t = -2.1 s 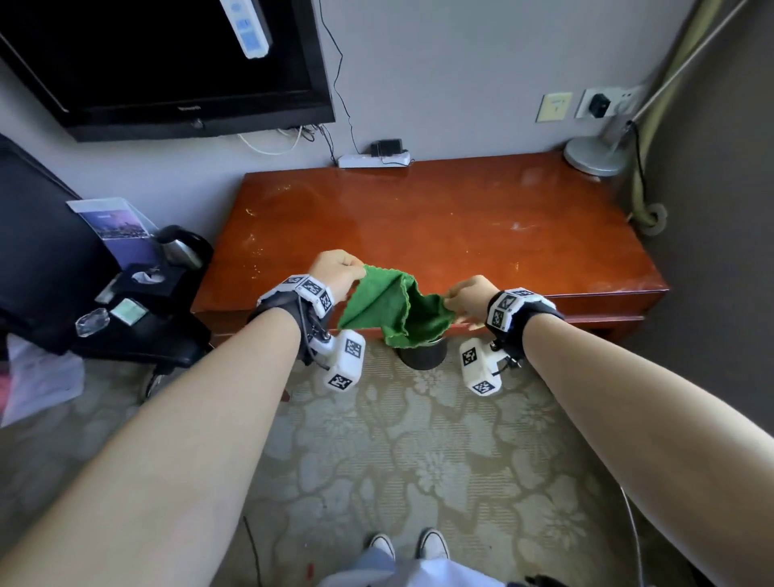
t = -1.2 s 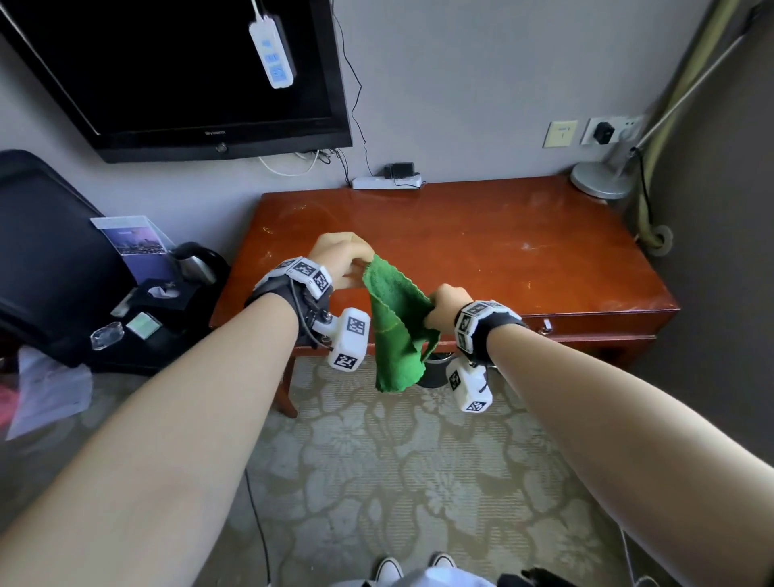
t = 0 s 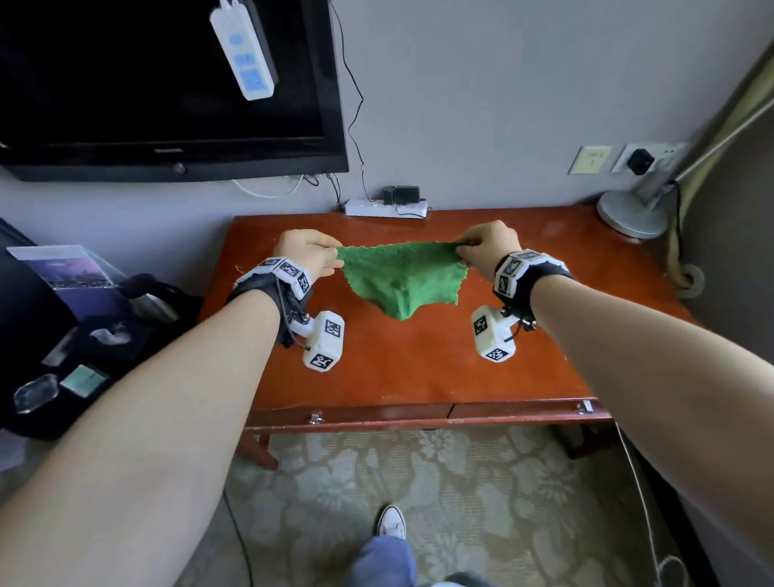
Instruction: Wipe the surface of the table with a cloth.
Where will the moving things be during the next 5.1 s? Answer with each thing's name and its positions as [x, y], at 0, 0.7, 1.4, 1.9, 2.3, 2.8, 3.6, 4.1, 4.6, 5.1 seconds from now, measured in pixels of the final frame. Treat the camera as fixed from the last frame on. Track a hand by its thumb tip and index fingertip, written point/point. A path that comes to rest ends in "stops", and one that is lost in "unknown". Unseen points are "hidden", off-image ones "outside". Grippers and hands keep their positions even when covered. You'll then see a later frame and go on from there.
green cloth: [403, 275] [407, 346] [409, 332] [408, 336] [408, 349] [439, 324] [538, 307] [548, 355] [554, 367] [707, 370]
left hand: [328, 257]/[339, 252] [348, 381]/[360, 381] [356, 320]/[366, 318] [365, 335]/[351, 343] [370, 353]/[359, 357] [425, 333]/[419, 332] [448, 363]/[422, 343] [455, 364]/[444, 343] [496, 371]/[475, 352] [585, 379]/[562, 354]
right hand: [464, 251]/[454, 249] [459, 380]/[450, 380] [448, 316]/[443, 314] [425, 303]/[420, 302] [377, 323]/[359, 325] [426, 303]/[419, 304] [519, 325]/[516, 301] [532, 378]/[521, 350] [539, 394]/[527, 366] [674, 372]/[680, 351]

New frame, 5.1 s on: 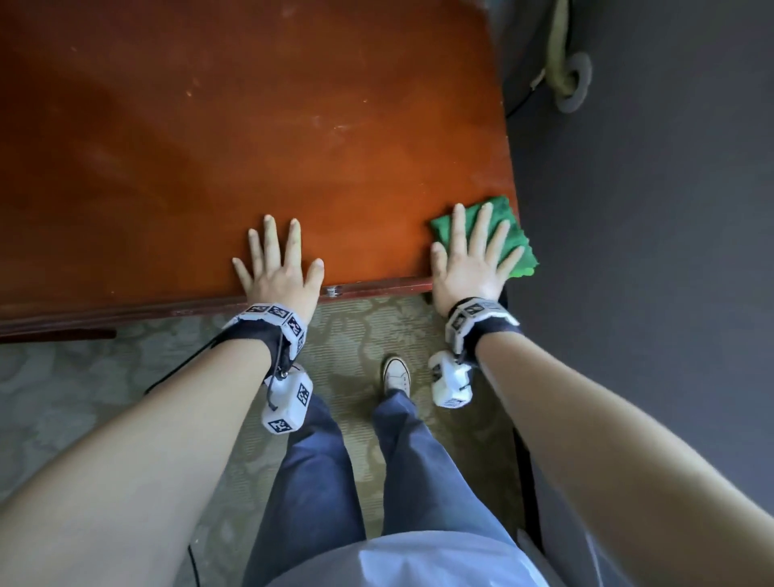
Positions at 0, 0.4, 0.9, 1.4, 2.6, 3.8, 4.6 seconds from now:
green cloth: [484, 237] [446, 250] [486, 191] [477, 103] [445, 12] [466, 1] outside
left hand: [315, 259]/[293, 222] [327, 259]/[305, 221] [347, 234]/[326, 192] [341, 151]/[323, 111] [337, 97]/[320, 72] [340, 91]/[320, 72] [348, 83]/[324, 55]
right hand: [440, 243]/[462, 209] [423, 276]/[445, 233] [454, 203]/[493, 171] [445, 109]/[490, 79] [426, 28]/outside [456, 36]/[454, 1] [400, 23]/outside

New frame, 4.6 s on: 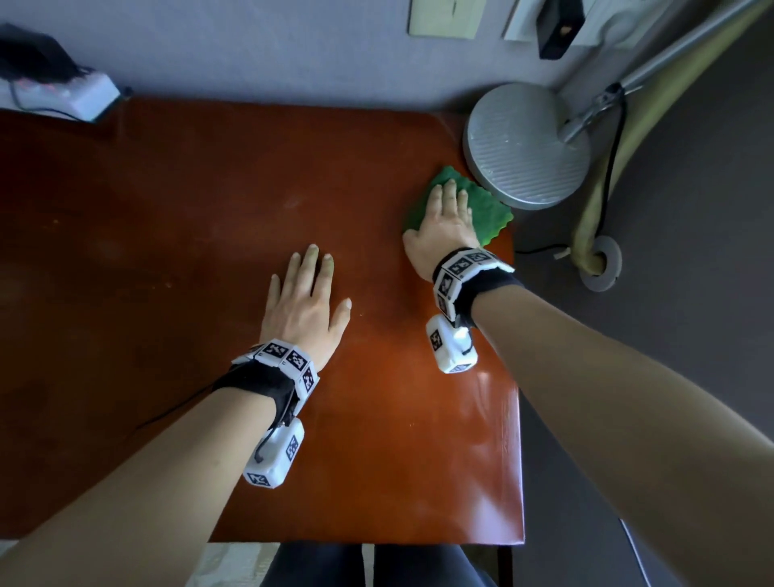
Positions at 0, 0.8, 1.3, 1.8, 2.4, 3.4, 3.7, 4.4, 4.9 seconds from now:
green cloth: [460, 211] [433, 112] [424, 200] [410, 120] [386, 120] [177, 107] [244, 156] [304, 162] [365, 359]
left hand: [346, 298]/[325, 256] [326, 248]/[335, 224] [328, 253]/[335, 226] [322, 253]/[331, 228] [412, 156]/[406, 108] [220, 130]/[194, 94] [284, 192]/[265, 147] [339, 205]/[330, 160] [388, 407]/[395, 350]
right hand: [414, 231]/[446, 186] [404, 122]/[438, 107] [388, 229]/[412, 180] [368, 136]/[396, 102] [411, 175]/[430, 135] [405, 179]/[423, 137] [407, 179]/[423, 136] [454, 246]/[439, 201] [478, 325]/[470, 270]

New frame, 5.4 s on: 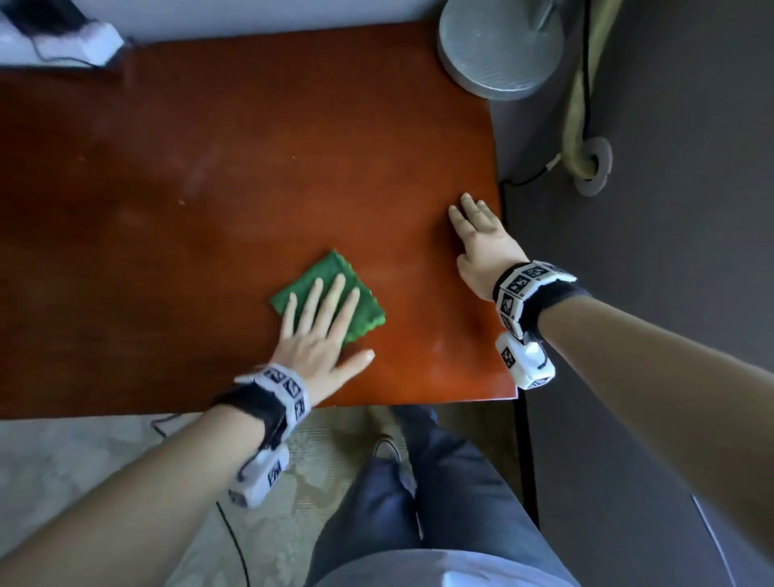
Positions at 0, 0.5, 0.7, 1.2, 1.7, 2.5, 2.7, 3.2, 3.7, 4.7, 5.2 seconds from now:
green cloth: [329, 301] [331, 243] [397, 346] [392, 296] [424, 374] [427, 360] [303, 373] [384, 367] [366, 393] [349, 386] [130, 408]
left hand: [370, 350]/[351, 292] [375, 271]/[357, 228] [429, 395]/[424, 337] [429, 316]/[416, 274] [467, 410]/[461, 359] [229, 378]/[220, 337] [212, 378]/[219, 339] [177, 371]/[186, 332] [168, 375]/[179, 336] [148, 385]/[167, 350] [44, 398]/[62, 365]
right hand: [468, 253]/[456, 202] [461, 354]/[466, 295] [467, 380]/[471, 317] [477, 396]/[476, 329] [478, 400]/[479, 337] [376, 370]/[424, 330] [257, 405]/[285, 351] [333, 366]/[373, 332] [337, 410]/[351, 366] [307, 386]/[340, 353] [116, 434]/[112, 391]

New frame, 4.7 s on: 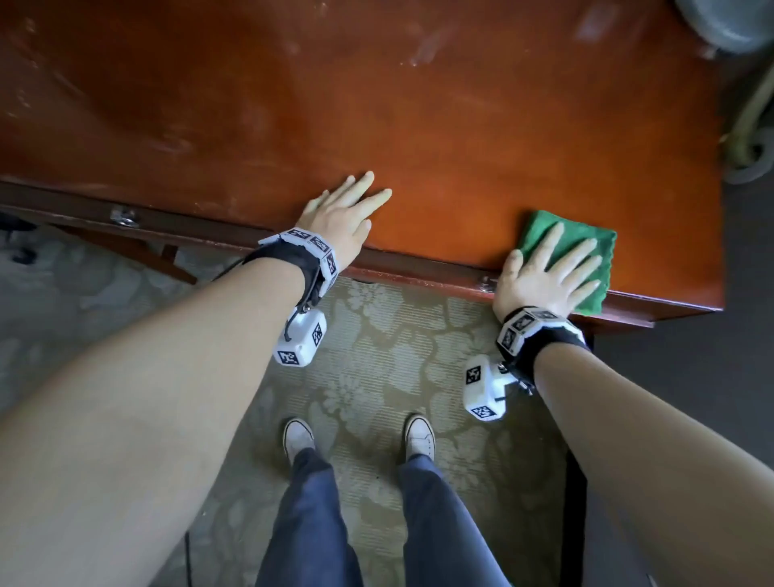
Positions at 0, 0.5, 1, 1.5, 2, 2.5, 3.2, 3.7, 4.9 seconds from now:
green cloth: [566, 260] [345, 231] [306, 214] [496, 242] [370, 183] [295, 161] [269, 144] [353, 205] [185, 186]
left hand: [361, 217]/[388, 188] [254, 205]/[280, 178] [246, 209]/[273, 171] [252, 214]/[272, 172] [236, 216]/[258, 174] [166, 180]/[170, 141] [161, 184]/[164, 142] [158, 184]/[163, 142] [58, 176]/[72, 137]
right hand: [517, 255]/[558, 229] [321, 255]/[327, 212] [266, 238]/[289, 195] [463, 233]/[497, 211] [343, 199]/[350, 158] [255, 177]/[276, 139] [225, 152]/[257, 121] [324, 201]/[351, 176] [158, 203]/[175, 166]

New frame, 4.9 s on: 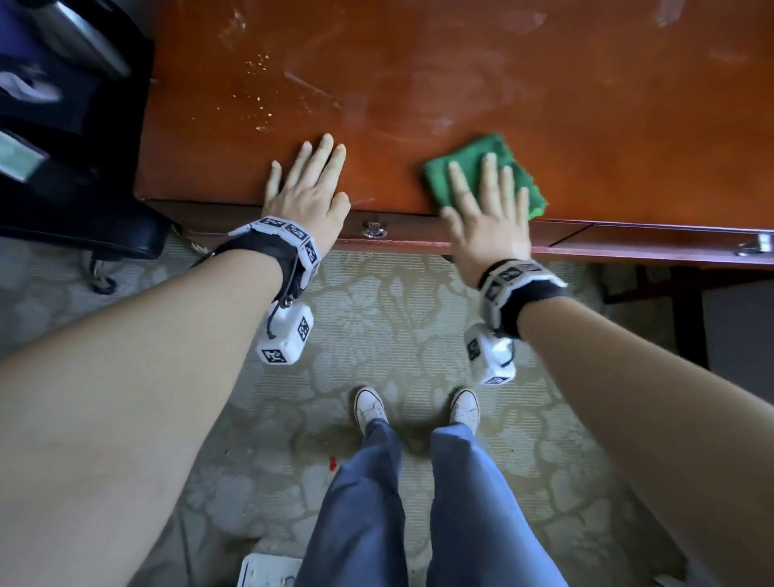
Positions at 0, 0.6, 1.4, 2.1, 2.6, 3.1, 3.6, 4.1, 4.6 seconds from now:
green cloth: [484, 185] [401, 183] [420, 155] [400, 139] [392, 100] [599, 83] [524, 60] [438, 24] [630, 84]
left hand: [338, 191]/[341, 146] [330, 206]/[337, 149] [264, 201]/[270, 147] [246, 166]/[241, 120] [331, 109]/[327, 63] [338, 107]/[329, 66] [353, 101]/[335, 58] [363, 71]/[351, 21] [426, 28]/outside
right hand: [451, 207]/[460, 165] [374, 221]/[375, 175] [386, 175]/[395, 137] [363, 153]/[373, 117] [347, 129]/[355, 88] [549, 77]/[579, 55] [482, 75]/[497, 40] [394, 53]/[405, 13] [585, 84]/[635, 62]

